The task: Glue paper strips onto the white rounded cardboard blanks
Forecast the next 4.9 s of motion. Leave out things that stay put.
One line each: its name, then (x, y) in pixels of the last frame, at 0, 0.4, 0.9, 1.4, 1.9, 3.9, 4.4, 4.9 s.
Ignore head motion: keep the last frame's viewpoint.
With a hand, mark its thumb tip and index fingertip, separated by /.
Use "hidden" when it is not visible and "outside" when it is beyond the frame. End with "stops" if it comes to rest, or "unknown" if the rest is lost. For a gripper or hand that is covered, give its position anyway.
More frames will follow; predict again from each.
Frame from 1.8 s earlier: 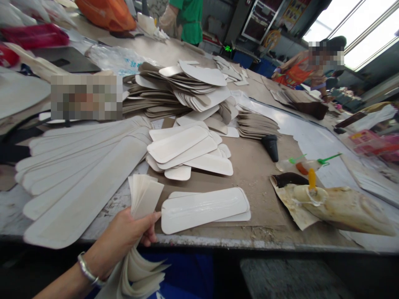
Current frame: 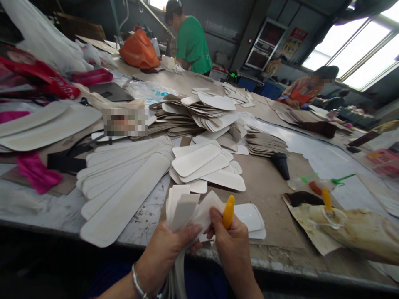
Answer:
bundle of paper strips: (176, 234) (173, 239) (165, 234) (169, 228) (169, 227) hidden hidden (173, 219)
yellow-handled glue brush: (226, 226) (248, 228) (220, 223) (207, 219) (237, 224) (285, 232) (283, 231) (267, 224)
white rounded cardboard blank: (240, 218) (240, 218) (240, 218) (240, 218) (240, 218) (240, 218) (240, 218) (226, 204)
thin paper strip: (206, 212) (218, 221) (232, 248) (226, 234) (220, 226) (216, 228) stops
left hand: (206, 224)/(201, 216) (202, 233)/(195, 235) (184, 217)/(174, 245) (188, 218)/(178, 240) (188, 222)/(177, 243) unknown
right hand: (213, 207)/(211, 230) (245, 203)/(238, 203) (207, 228)/(215, 235) (198, 225)/(202, 226) (226, 225)/(229, 231) (281, 200)/(268, 204) (276, 202)/(267, 212) (252, 216)/(257, 220)

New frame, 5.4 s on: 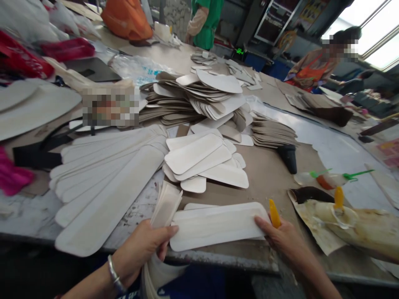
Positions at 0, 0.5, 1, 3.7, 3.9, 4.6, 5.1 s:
bundle of paper strips: (160, 230) (159, 224) (154, 217) (156, 212) (150, 184) (174, 217) (173, 219)
yellow-handled glue brush: (277, 230) (278, 235) (274, 238) (273, 231) (287, 224) (232, 227) (253, 231)
white rounded cardboard blank: (219, 226) (217, 230) (213, 225) (212, 217) (203, 187) (195, 151) (195, 151)
thin paper strip: (219, 226) (215, 229) (211, 224) (211, 217) (203, 187) (195, 151) (195, 151)
left hand: (179, 225)/(164, 256) (180, 222)/(159, 258) (176, 216)/(154, 245) (177, 218)/(152, 244) (179, 181)/(153, 204) (187, 224)/(174, 240) (187, 224)/(174, 242)
right hand: (256, 214)/(260, 225) (257, 216)/(264, 230) (259, 216)/(261, 226) (263, 199)/(264, 214) (282, 193)/(273, 204) (225, 216)/(221, 223) (240, 220)/(242, 224)

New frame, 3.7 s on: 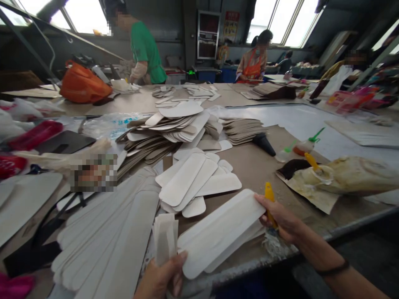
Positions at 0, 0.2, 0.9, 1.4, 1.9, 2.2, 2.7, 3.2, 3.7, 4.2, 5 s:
bundle of paper strips: (166, 253) (150, 230) (186, 249) (185, 251) (184, 248) (184, 247) (179, 248) (186, 257) (171, 270) (182, 254) (184, 253)
yellow-handled glue brush: (271, 218) (277, 207) (236, 232) (256, 225) (265, 230) (267, 219) (288, 212) (218, 255) (309, 240) (223, 233) (241, 228)
white rounded cardboard blank: (221, 231) (202, 207) (183, 178) stops
thin paper strip: (221, 231) (202, 207) (183, 178) stops
thin paper strip: hidden hidden hidden hidden hidden hidden hidden (196, 237) (295, 259) (244, 254) (231, 240)
left hand: (186, 248)/(172, 286) (174, 215)/(159, 247) (200, 249)/(194, 271) (200, 250)/(194, 273) (199, 249)/(193, 274) (198, 249)/(194, 272) (197, 251)/(190, 258) (208, 265)/(201, 267) (189, 257)/(192, 263) (198, 252)/(197, 272) (201, 250)/(198, 274)
right hand: (253, 193)/(260, 205) (262, 182)/(262, 194) (226, 225)/(228, 232) (242, 222)/(247, 224) (242, 226)/(247, 228) (251, 215)/(256, 218) (269, 205)/(271, 208) (194, 243)/(199, 250) (273, 229)/(283, 237) (214, 247)/(223, 251) (236, 236)/(240, 238)

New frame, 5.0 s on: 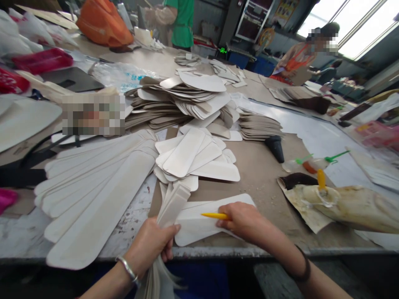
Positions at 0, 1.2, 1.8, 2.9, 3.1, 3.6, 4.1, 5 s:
bundle of paper strips: (165, 220) (168, 219) (166, 220) (169, 222) (169, 222) (171, 221) (167, 222) (145, 223)
yellow-handled glue brush: (228, 218) (261, 224) (267, 227) (259, 218) (259, 213) (265, 212) (270, 214) (275, 227)
white rounded cardboard blank: (215, 219) (215, 219) (215, 219) (215, 219) (215, 219) (215, 219) (217, 217) (211, 226)
thin paper strip: (215, 224) (216, 220) (217, 216) (214, 219) (214, 219) (214, 219) (217, 217) (211, 225)
left hand: (183, 223)/(173, 242) (186, 222)/(174, 246) (184, 221)/(173, 249) (185, 222)/(176, 245) (185, 222)/(176, 244) (186, 222)/(177, 243) (183, 221)/(175, 239) (167, 215)/(152, 248)
right hand: (220, 223)/(223, 225) (252, 219)/(252, 220) (256, 210)/(254, 199) (253, 211)/(248, 205) (251, 208)/(248, 206) (260, 208)/(253, 204) (260, 206)/(253, 202) (253, 213)/(262, 225)

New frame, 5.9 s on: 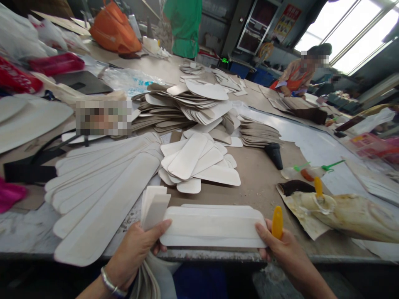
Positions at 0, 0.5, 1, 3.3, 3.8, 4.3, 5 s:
bundle of paper strips: (150, 224) (150, 225) (148, 214) hidden hidden (172, 214) (168, 216)
yellow-handled glue brush: (276, 238) (274, 240) (272, 233) (355, 207) (368, 231) (337, 226) (232, 225)
white rounded cardboard blank: (213, 227) (212, 228) (205, 223) (190, 148) stops
thin paper strip: (213, 227) (212, 228) (205, 223) (190, 148) stops
left hand: (174, 218)/(166, 232) (173, 222)/(169, 227) (172, 215)/(162, 219) unknown
right hand: (254, 222)/(258, 241) (257, 224)/(254, 236) (256, 215)/(252, 226) (359, 202)/(348, 206) (372, 220)/(364, 220) (333, 214)/(330, 220) (228, 218)/(223, 220)

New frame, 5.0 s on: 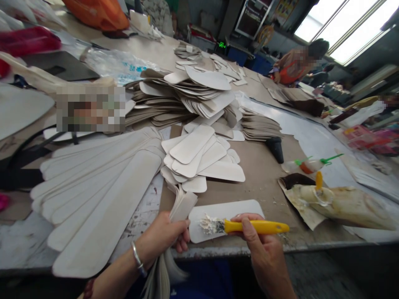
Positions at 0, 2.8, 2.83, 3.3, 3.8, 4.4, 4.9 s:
bundle of paper strips: (176, 220) hidden hidden hidden (168, 220) (178, 218) (179, 217)
yellow-handled glue brush: (244, 227) hidden hidden hidden (248, 224) (215, 212) (212, 213)
thin paper strip: hidden hidden hidden hidden (255, 248) (227, 229) (235, 226)

